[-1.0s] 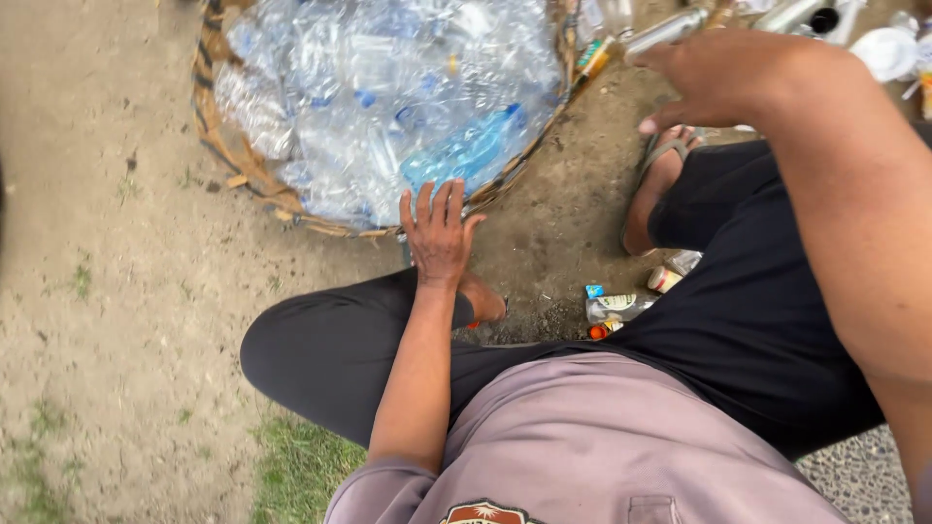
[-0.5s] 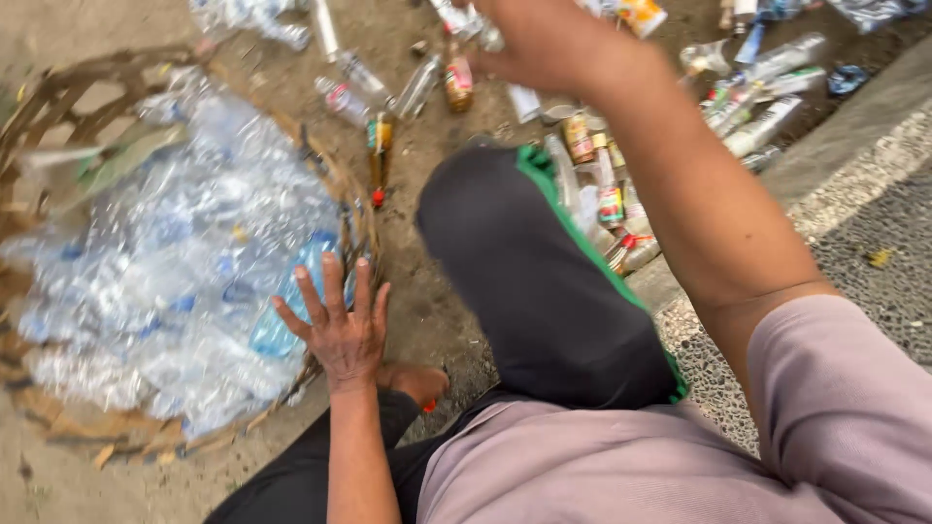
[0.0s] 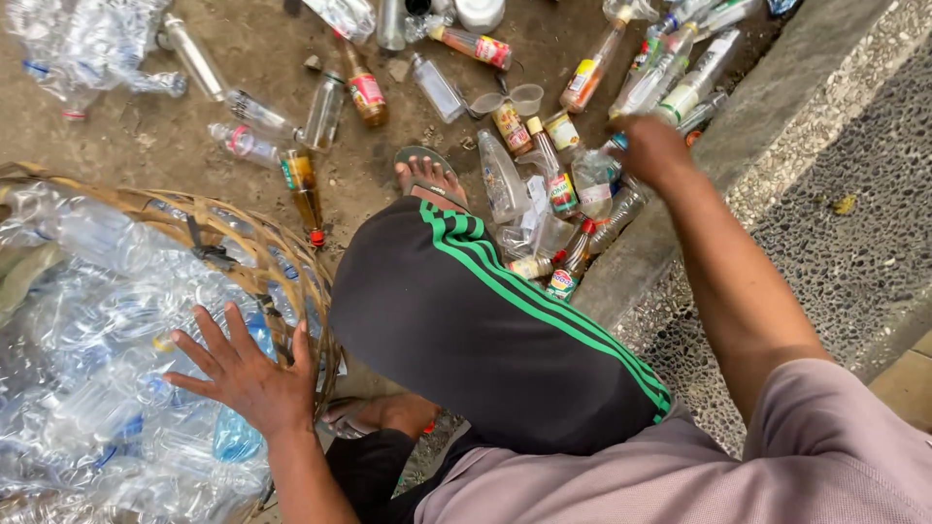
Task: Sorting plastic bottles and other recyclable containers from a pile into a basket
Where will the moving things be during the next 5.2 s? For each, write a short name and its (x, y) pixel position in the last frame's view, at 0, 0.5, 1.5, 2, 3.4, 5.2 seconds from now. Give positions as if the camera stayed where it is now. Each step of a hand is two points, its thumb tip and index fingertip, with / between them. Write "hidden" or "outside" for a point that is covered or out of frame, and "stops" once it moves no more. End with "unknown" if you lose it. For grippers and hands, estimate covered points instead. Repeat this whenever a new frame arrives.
clear plastic bottle with yellow cap: (654, 73) (654, 73) (364, 221) (380, 318) (419, 325) (414, 305)
tapered clear bottle with blue label: (501, 178) (501, 178) (501, 178) (501, 178) (424, 243) (412, 268)
left hand: (304, 326)/(232, 300) (299, 332)/(290, 348) (370, 341)/(313, 324) (386, 312)/(361, 297) (429, 348)/(403, 319) (417, 320)/(402, 307)
right hand: (610, 154)/(610, 128) (622, 68)/(682, 24) (375, 245)/(402, 182) (466, 153)/(469, 126) (437, 224)/(424, 177) unknown

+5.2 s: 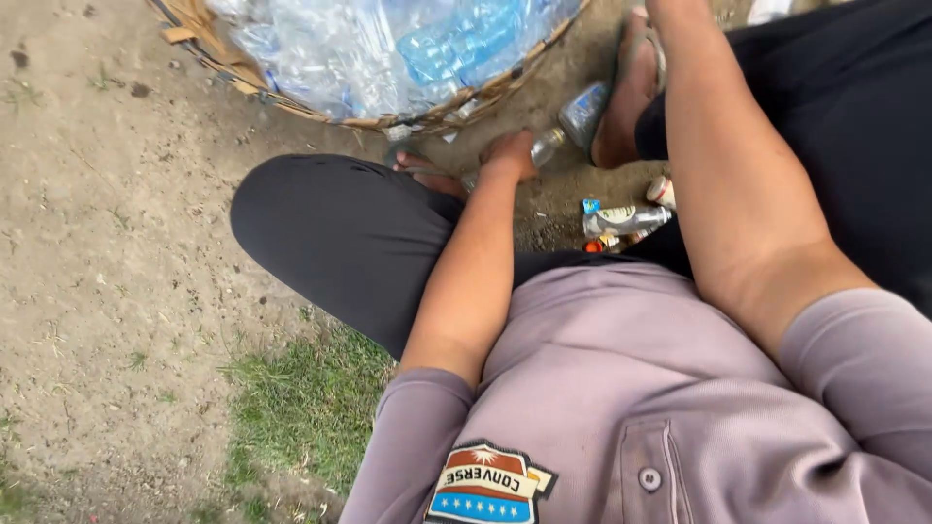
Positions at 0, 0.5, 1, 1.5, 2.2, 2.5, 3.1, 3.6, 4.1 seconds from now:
clear plastic bottle with yellow cap: (536, 151) (521, 173) (535, 152) (491, 165) (493, 141) (496, 148) (513, 155) (529, 154) (562, 152)
tapered clear bottle with blue label: (585, 115) (585, 115) (585, 115) (592, 124) (502, 201) stops
left hand: (533, 166)/(524, 143) (523, 187)/(515, 165) (532, 174)/(525, 151) (495, 180)/(483, 146) (495, 160)/(481, 123) (497, 166)/(486, 132) (535, 162)/(516, 142) (528, 188)/(512, 166) (530, 202)/(552, 160)

